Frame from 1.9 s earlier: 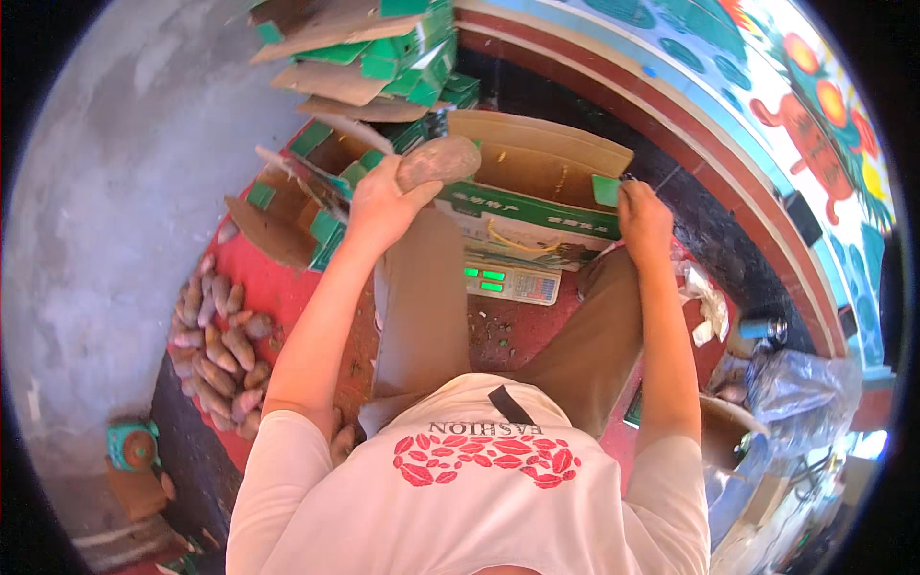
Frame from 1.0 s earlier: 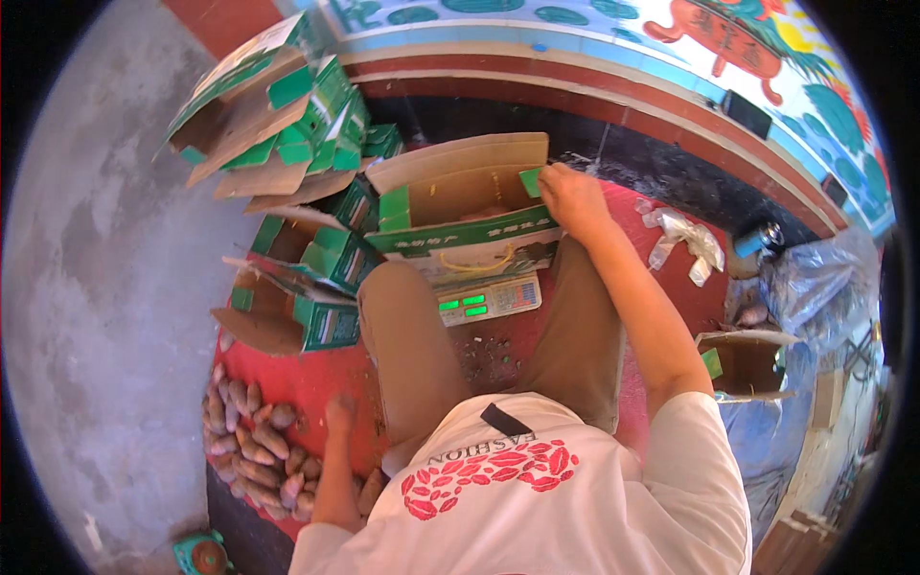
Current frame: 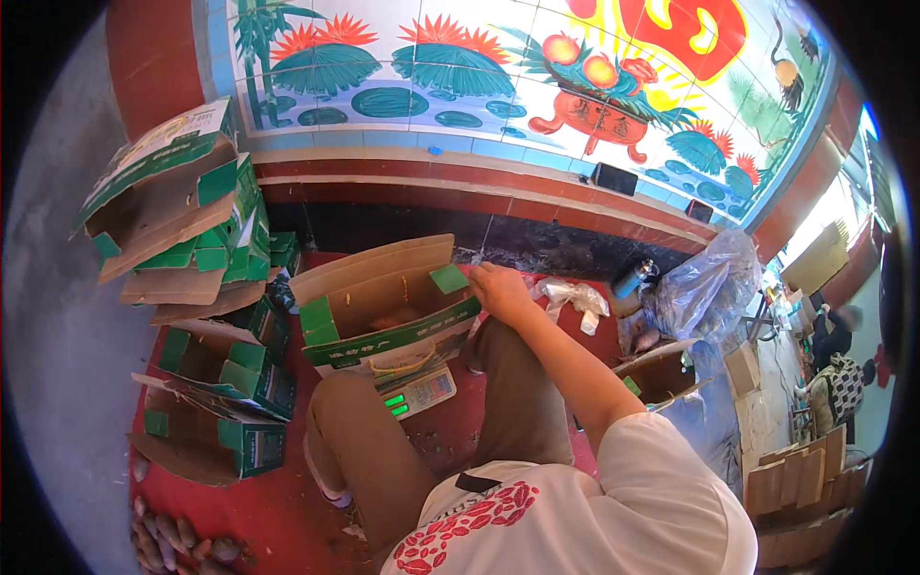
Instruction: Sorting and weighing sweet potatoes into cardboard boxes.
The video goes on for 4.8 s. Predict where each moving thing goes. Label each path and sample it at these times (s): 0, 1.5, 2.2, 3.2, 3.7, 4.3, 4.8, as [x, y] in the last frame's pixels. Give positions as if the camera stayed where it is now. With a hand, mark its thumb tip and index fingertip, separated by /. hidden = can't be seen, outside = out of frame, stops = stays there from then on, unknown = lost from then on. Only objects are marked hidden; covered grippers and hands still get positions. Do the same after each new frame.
sweet potato: hidden [260, 511] [313, 312] hidden hidden hidden hidden
left hand: [337, 458]/[337, 456] [239, 507]/[248, 500] [294, 332]/[286, 340] [253, 383]/[250, 372] [350, 568]/[343, 563] [443, 567]/[422, 557] [442, 565]/[417, 563]
right hand: [476, 282]/[480, 280] [464, 283]/[468, 281] [456, 293]/[454, 293] [439, 302]/[451, 296] [462, 282]/[469, 277] [475, 268]/[481, 267] [473, 269]/[481, 266]

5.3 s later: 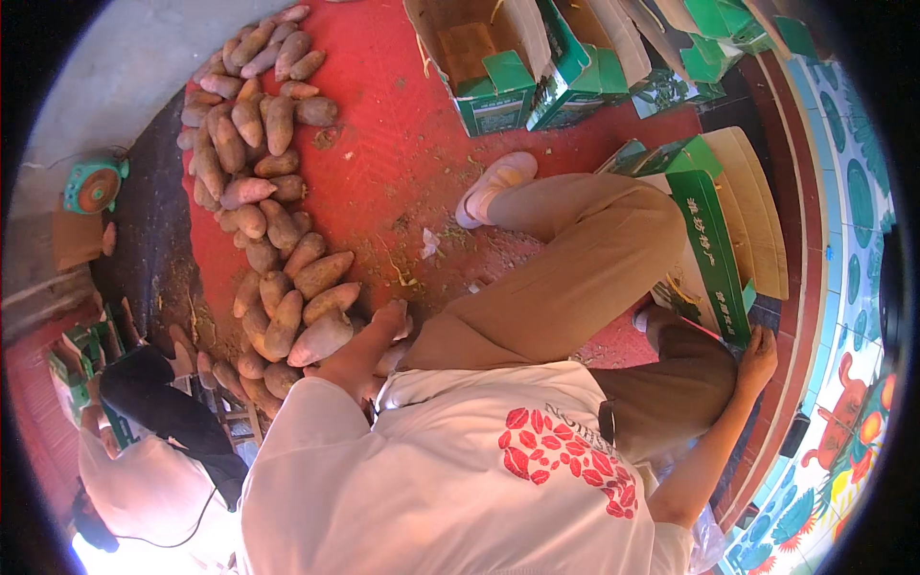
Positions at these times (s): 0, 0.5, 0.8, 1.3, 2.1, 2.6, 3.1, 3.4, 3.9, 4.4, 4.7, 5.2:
large sweet potato: [398, 322] [375, 294] [380, 274] [383, 223] [780, 225] [734, 249] [724, 260] [724, 260] hidden hidden hidden hidden
left hand: [408, 322]/[403, 310] [376, 294]/[373, 267] [383, 276]/[379, 245] [399, 243]/[378, 210] [743, 213]/[780, 169] [725, 243]/[746, 213] [737, 213]/[750, 200] [725, 173]/[733, 154] [713, 153]/[713, 130] [700, 120]/[698, 100] [704, 128]/[704, 109] [709, 147]/[712, 132]
right hand: [762, 328]/[761, 329] [761, 324]/[762, 324] [762, 326]/[762, 327] [758, 325]/[759, 323] [731, 327]/[734, 326] [731, 323]/[735, 321] [730, 315]/[735, 316] [728, 309]/[736, 309] [730, 301]/[738, 305] [777, 363]/[774, 367] [683, 428]/[684, 432] [634, 448]/[642, 454]

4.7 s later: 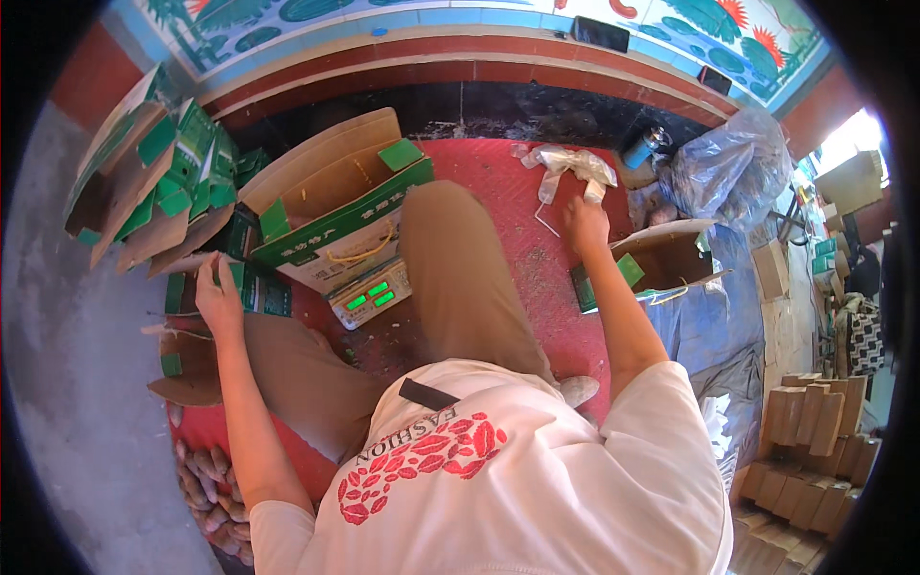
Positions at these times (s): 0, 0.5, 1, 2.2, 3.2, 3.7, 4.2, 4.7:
green and white cardboard box: [338, 201] [338, 201] [338, 201] [345, 191] [376, 188] [556, 203] [620, 244] [620, 244]
green and white cardboard box: [654, 264] [661, 254] [664, 277] [690, 325] [690, 325] [690, 325] [690, 325] [683, 350]
left hand: [224, 262]/[218, 254] [243, 247]/[238, 238] [252, 243]/[248, 235] [306, 251]/[297, 236] [321, 227]/[313, 224] [534, 236]/[524, 233] [387, 186]/[390, 182] [295, 233]/[298, 232]
right hand: [571, 209]/[577, 207] [598, 263]/[607, 254] [624, 292]/[631, 291] [526, 224]/[531, 213] [413, 134]/[412, 135] [615, 163]/[612, 162] [705, 253]/[714, 241] [708, 326]/[708, 323]

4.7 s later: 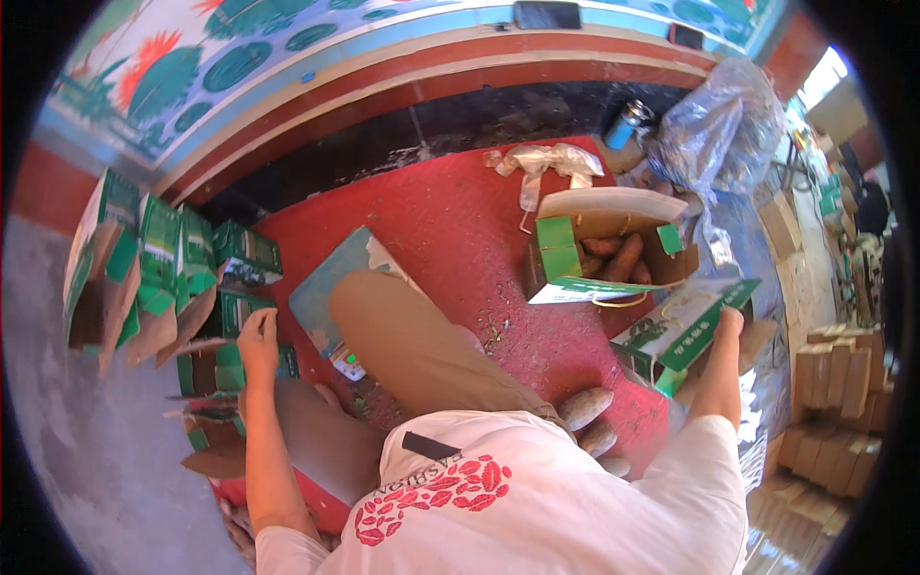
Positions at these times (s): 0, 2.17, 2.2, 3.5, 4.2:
green and white cardboard box: [607, 252] [607, 252] [607, 252] [611, 257] [678, 283]
green and white cardboard box: [690, 338] [293, 280] stops
left hand: [265, 319]/[268, 317] [262, 349]/[255, 341] [262, 349]/[254, 340] [262, 353]/[246, 336] [256, 345]/[241, 332]
right hand: [713, 305]/[713, 301] [504, 203]/[499, 192] [539, 201]/[537, 193] [523, 271]/[525, 258] [639, 360]/[640, 355]

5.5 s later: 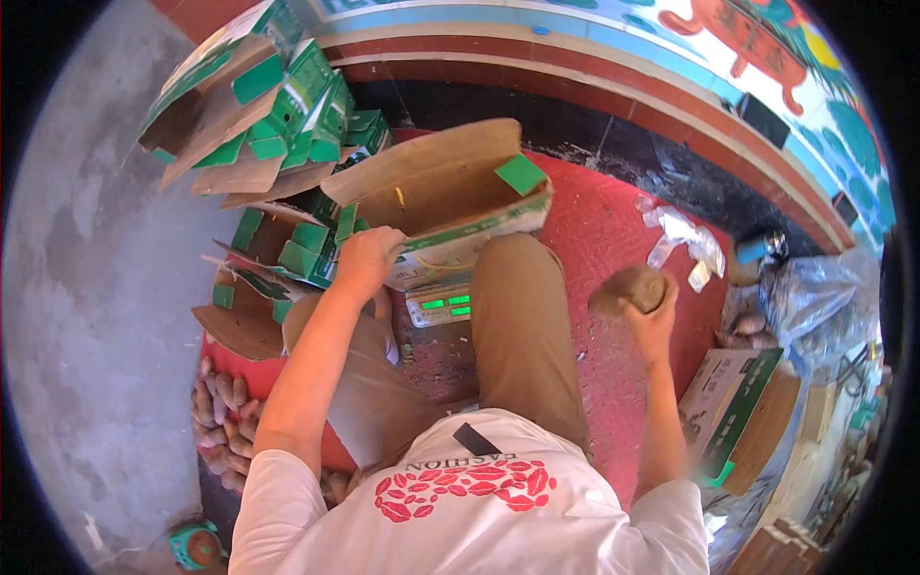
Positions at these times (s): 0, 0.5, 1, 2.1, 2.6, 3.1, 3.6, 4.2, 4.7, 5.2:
green and white cardboard box: [443, 204] [427, 214] [424, 219] [430, 212] [440, 209] [440, 209] [440, 209] [440, 209] [437, 213] [446, 204]
sweet potato: [628, 292] [363, 201] hidden hidden hidden hidden hidden hidden hidden hidden
sweet potato: hidden hidden hidden hidden hidden hidden hidden [665, 306] [486, 199] [493, 209]
left hand: [403, 248]/[403, 241] [416, 250]/[421, 247] [442, 247]/[442, 246] [416, 237]/[419, 232] [402, 248]/[397, 210] [395, 256]/[392, 218] [394, 253]/[392, 223] [404, 250]/[408, 246] [416, 259]/[421, 256] [425, 250]/[427, 246]
right hand: [626, 304]/[665, 274] [464, 215]/[446, 158] [472, 237]/[462, 227] [624, 396]/[626, 392] [618, 404]/[622, 395] [614, 413]/[620, 401] [607, 424]/[616, 408] [669, 326]/[693, 300] [504, 204]/[508, 160] [497, 213]/[489, 192]

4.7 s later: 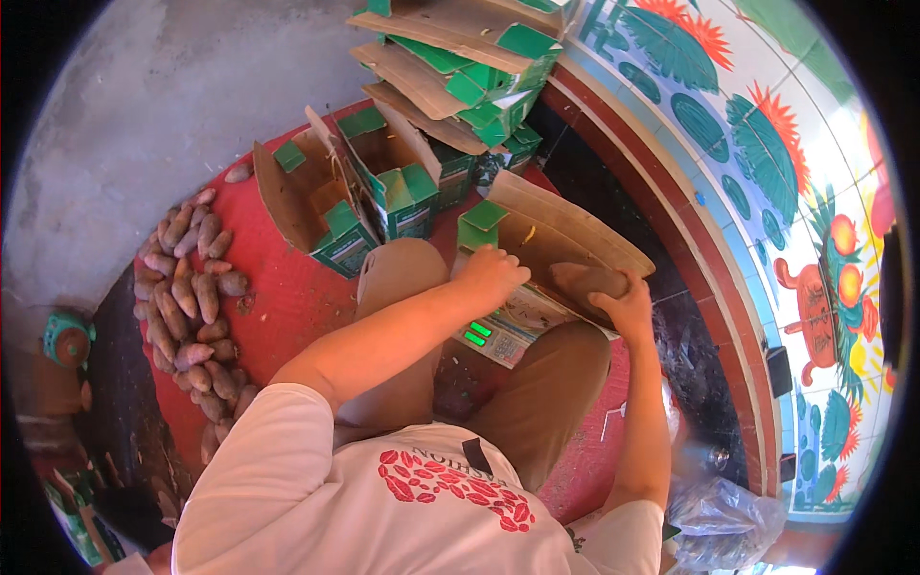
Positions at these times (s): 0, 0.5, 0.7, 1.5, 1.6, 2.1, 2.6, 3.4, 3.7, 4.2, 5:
long sweet potato: hidden hidden hidden hidden hidden hidden [203, 391] [287, 308] [411, 246] [590, 244] hidden
left hand: [511, 281]/[516, 282] [521, 280]/[524, 279] [518, 280]/[523, 277] [232, 343]/[230, 339] [227, 372]/[222, 366] [222, 387]/[199, 375] [218, 391]/[200, 380] [272, 321]/[273, 307] [367, 257]/[377, 215] [293, 263]/[301, 259] [246, 377]/[232, 366]
right hand: [600, 298]/[624, 271] [574, 293]/[579, 273] [577, 280]/[582, 272] [630, 322]/[637, 308] [635, 322]/[644, 310] [656, 318]/[666, 307] [661, 306]/[671, 295] [588, 281]/[592, 262] [501, 284]/[499, 229] [594, 265]/[622, 238] [627, 264]/[632, 267]

